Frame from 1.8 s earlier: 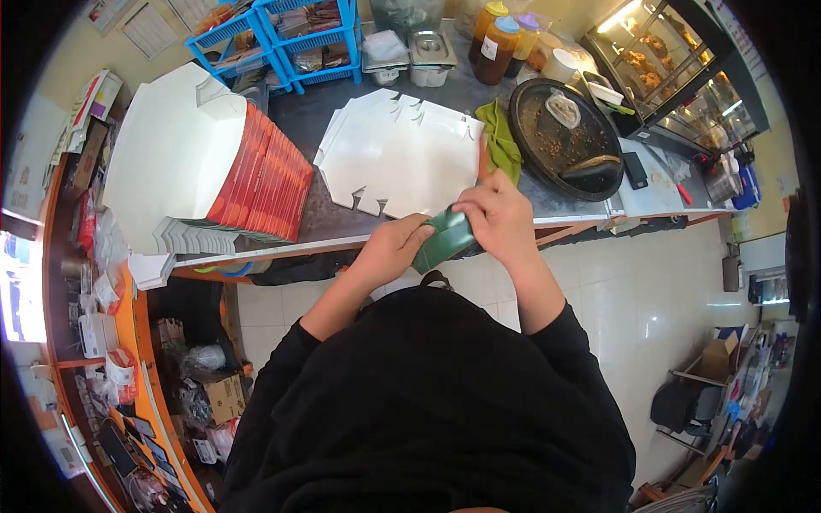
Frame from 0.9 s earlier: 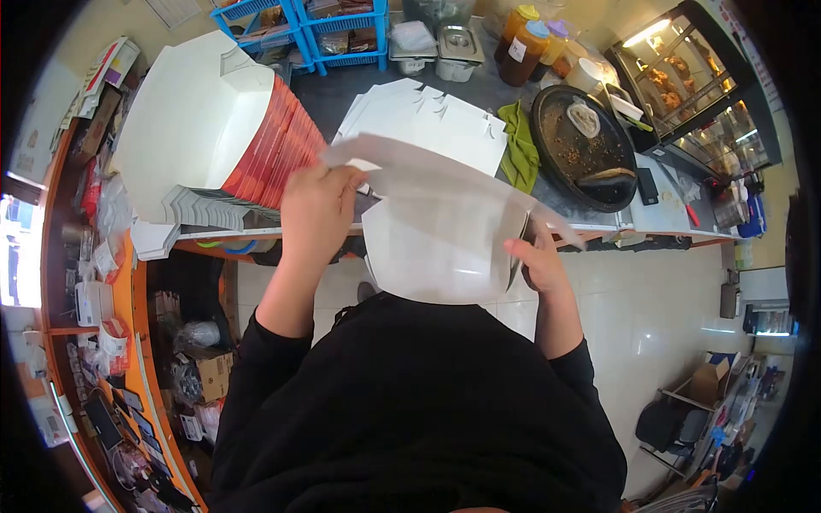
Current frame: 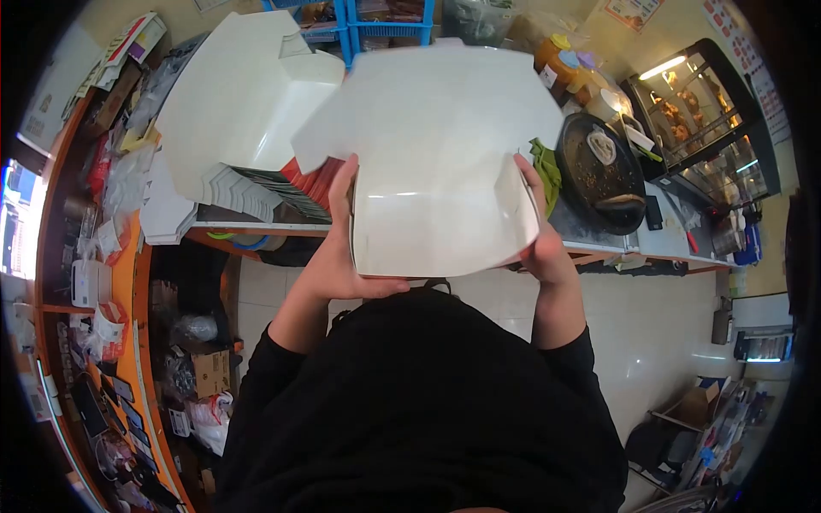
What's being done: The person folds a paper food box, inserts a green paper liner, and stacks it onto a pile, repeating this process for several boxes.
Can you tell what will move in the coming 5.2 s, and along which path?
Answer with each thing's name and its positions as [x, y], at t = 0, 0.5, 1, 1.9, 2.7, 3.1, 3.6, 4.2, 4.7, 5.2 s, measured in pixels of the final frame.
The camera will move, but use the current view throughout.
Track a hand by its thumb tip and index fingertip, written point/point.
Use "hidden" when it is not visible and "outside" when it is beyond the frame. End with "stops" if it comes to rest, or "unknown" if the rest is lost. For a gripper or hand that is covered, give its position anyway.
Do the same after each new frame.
red and green paper food box, white inside: [436, 192] [283, 144] [195, 57] [247, 104] [264, 107] [264, 97] stops
red and green paper food box, white inside: [479, 143] [479, 143] [479, 143] [479, 143] [479, 143] [449, 154] [482, 154] [539, 202] [592, 217] [591, 211]
stack of nested red paper food boxes: [276, 167] [276, 167] [258, 143] [286, 139] [300, 145] [295, 158] stops
left hand: [408, 292]/[351, 156] [332, 242]/[215, 142] [290, 187]/[263, 148] [278, 185]/[270, 175] [301, 191]/[283, 187] [344, 237]/[336, 233] [473, 231]/[478, 215] [497, 218]/[500, 221] [553, 230]/[552, 228] [527, 189]/[527, 176]
right hand: [554, 247]/[516, 156] [407, 186]/[476, 66] [221, 71]/[233, 50] [224, 174]/[257, 170] [346, 43]/[347, 41] [463, 229]/[461, 207] [500, 194]/[496, 188] [569, 225]/[574, 211] [590, 207]/[620, 156] [616, 272]/[582, 242]

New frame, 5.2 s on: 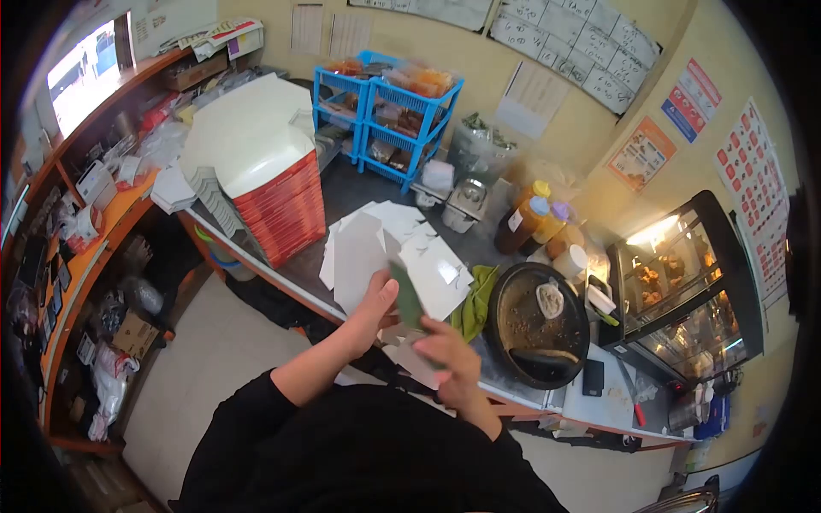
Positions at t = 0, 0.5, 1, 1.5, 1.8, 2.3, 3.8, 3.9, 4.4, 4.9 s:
red and green paper food box, white inside: [254, 141] [254, 141] [254, 141] [254, 141] [254, 141] [254, 141] [254, 141] [254, 141] [248, 136] [218, 178]
red and green paper food box, white inside: [385, 289] [381, 290] [418, 324] [415, 315] [395, 300] [395, 336] [341, 227] [327, 202] [263, 88] [244, 107]
left hand: [391, 284]/[407, 279] [425, 334]/[425, 336] [398, 340]/[393, 343] [401, 350]/[402, 345] [406, 351]/[408, 339] [345, 291]/[345, 272] [296, 306]/[287, 200] [286, 287]/[270, 181] [241, 199]/[224, 139] [239, 211]/[234, 199]
right hand: [437, 380]/[418, 344] [440, 340]/[440, 316] [454, 318]/[462, 300] [439, 333]/[443, 329] [434, 337]/[442, 322] [434, 370]/[449, 336] [360, 321]/[427, 256] [359, 289]/[426, 239] [239, 140]/[254, 135] [221, 148]/[230, 144]

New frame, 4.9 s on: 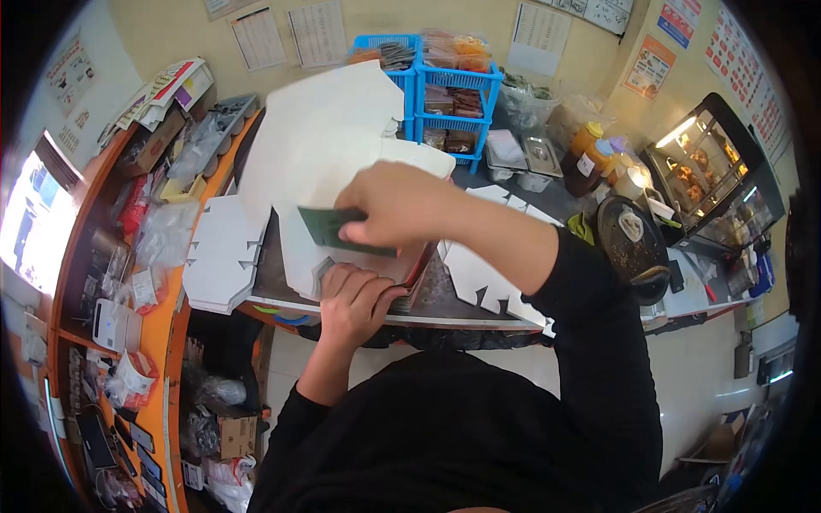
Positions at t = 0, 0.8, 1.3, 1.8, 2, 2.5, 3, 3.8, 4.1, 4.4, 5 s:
red and green paper food box, white inside: [359, 160] [384, 209] [415, 200] stops
red and green paper food box, white inside: [494, 276] [494, 276] [514, 259] [549, 301] [576, 290] [590, 300] [582, 273] [643, 378] outside outside outside
stack of nested red paper food boxes: [366, 263] [386, 251] [406, 248] stops
left hand: [398, 293]/[386, 284] [397, 296]/[387, 296] [501, 338]/[506, 329] [561, 322]/[554, 312] [551, 308]/[549, 312] [575, 314]/[576, 313] [550, 266]/[550, 253] [593, 422]/[599, 408] outside outside outside
right hand: [353, 233]/[351, 220] [469, 244]/[468, 215] [533, 304]/[527, 298] [585, 319]/[579, 311] [625, 301]/[623, 286] [620, 284]/[631, 264] [609, 353]/[601, 324] [592, 450]/[617, 430] outside/[568, 500] outside outside

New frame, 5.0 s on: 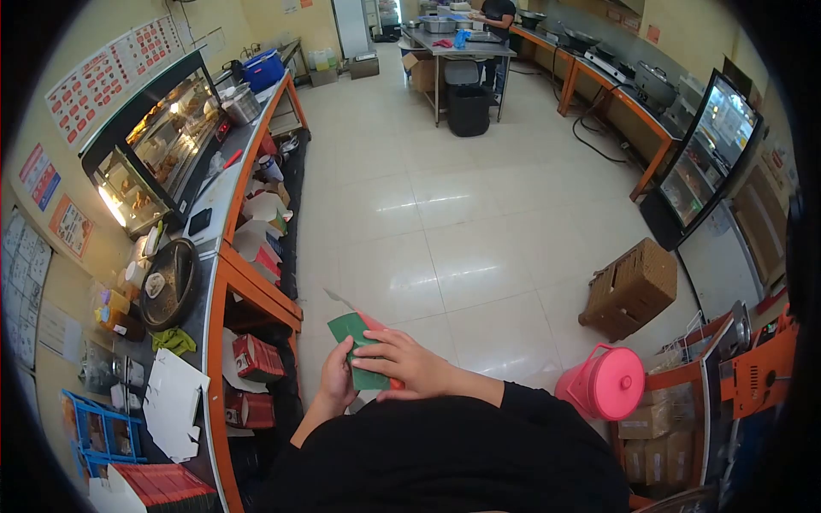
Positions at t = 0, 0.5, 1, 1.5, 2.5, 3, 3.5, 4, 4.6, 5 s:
red and green paper food box, white inside: [113, 494] [113, 494] [113, 494] [113, 494] [113, 494] [113, 494] [113, 494] [113, 494] [113, 494] outside
red and green paper food box, white inside: [359, 346] [353, 327] [334, 311] [398, 342] [365, 340] [372, 351] [362, 324] [285, 340] [112, 440] [93, 475]
stack of nested red paper food boxes: [160, 491] [160, 491] [160, 491] [160, 491] [160, 491] [160, 491] [160, 491] [160, 491] [160, 491] [164, 511]
left hand: [346, 339]/[365, 335] [353, 336]/[363, 331] [365, 333]/[379, 330] [373, 356]/[382, 368] [298, 325]/[288, 309] [323, 350]/[320, 352] [354, 400]/[306, 331] [277, 389]/[252, 361] [160, 464]/[114, 481] [143, 491]/[128, 508]
right hand: [378, 394]/[355, 363] [379, 359]/[367, 333] [383, 342]/[374, 316] [404, 324]/[400, 313] [410, 336]/[411, 304] [410, 340]/[406, 312] [406, 310]/[397, 299] [355, 384]/[321, 311] [133, 429]/[107, 378] [122, 500]/[117, 497]

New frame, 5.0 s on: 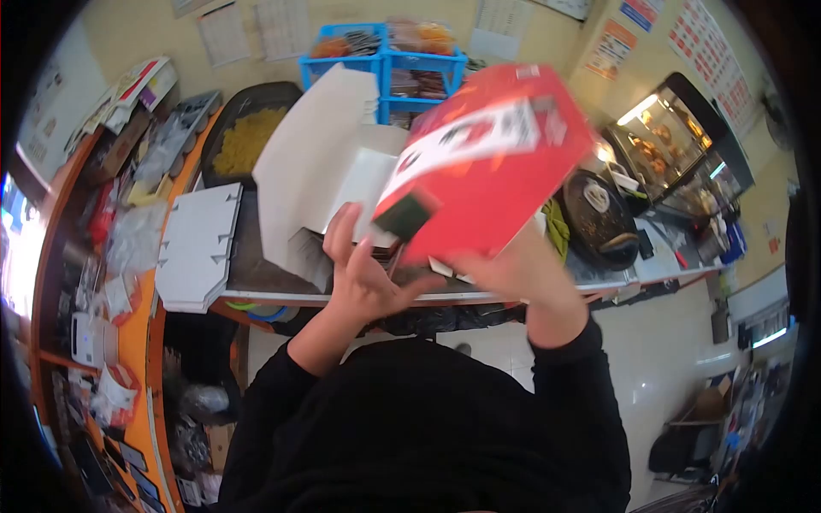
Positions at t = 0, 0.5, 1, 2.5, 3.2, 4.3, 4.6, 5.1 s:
red and green paper food box, white inside: [333, 180] [295, 229] hidden hidden hidden hidden hidden hidden
red and green paper food box, white inside: [475, 167] [334, 137] [346, 167] [330, 160] stops
red and green paper food box, white inside: [485, 234] [485, 234] [485, 234] [500, 250] [513, 292] [524, 360] [537, 461] [567, 451]
stack of nested red paper food boxes: [349, 224] [349, 241] [350, 208] [374, 216] stops
left hand: [431, 263]/[383, 218] [388, 263]/[376, 253] [369, 253]/[363, 241] [530, 242]/[528, 244] [541, 313]/[542, 313] [540, 435]/[543, 424] [551, 489]/[547, 487] [591, 509]/[595, 495]
right hand: [435, 253]/[428, 224] [338, 200]/[339, 186] [327, 235]/[343, 241] [597, 246]/[591, 235] [600, 256]/[593, 238] [578, 432]/[584, 399] [575, 475]/[577, 469] [600, 498]/[625, 484]

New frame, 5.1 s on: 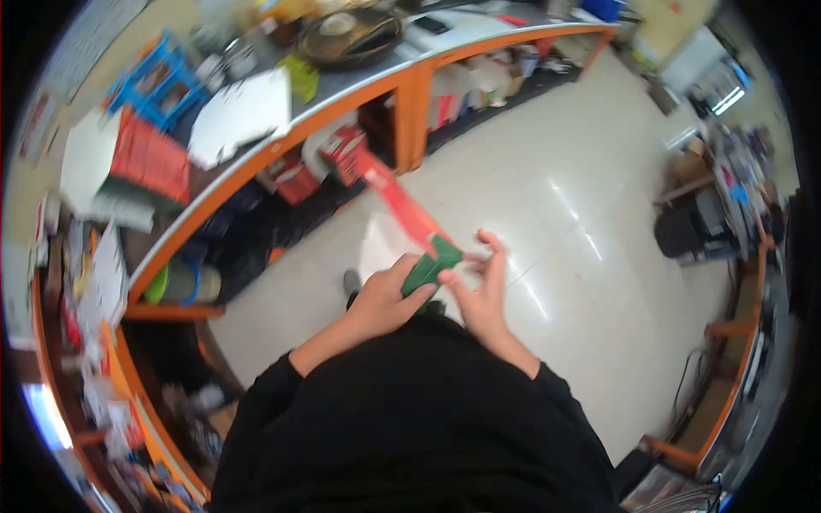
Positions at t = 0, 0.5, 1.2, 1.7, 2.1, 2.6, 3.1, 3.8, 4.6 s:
red and green paper food box, white inside: [90, 160] [90, 160] [90, 160] [90, 160] [90, 160] [90, 160] [90, 160] [98, 195] hidden
red and green paper food box, white inside: [404, 237] [469, 246] [475, 234] [511, 221] [488, 214] [320, 143] [136, 140] [69, 161] [88, 159]
left hand: [433, 292]/[427, 267] [440, 198]/[441, 175] [425, 218]/[423, 211] [432, 282]/[445, 185] [414, 273]/[413, 183] [287, 221]/[247, 153] [156, 193]/[106, 178] [114, 175]/[108, 177] [117, 174]/[108, 177]
right hand: [443, 271]/[480, 234] [503, 276]/[534, 245] [503, 270]/[527, 255] [558, 258]/[551, 244] [493, 303]/[537, 243] [355, 214]/[397, 138] [126, 205]/[122, 188] [76, 174]/[77, 169] [86, 137]/[93, 129]

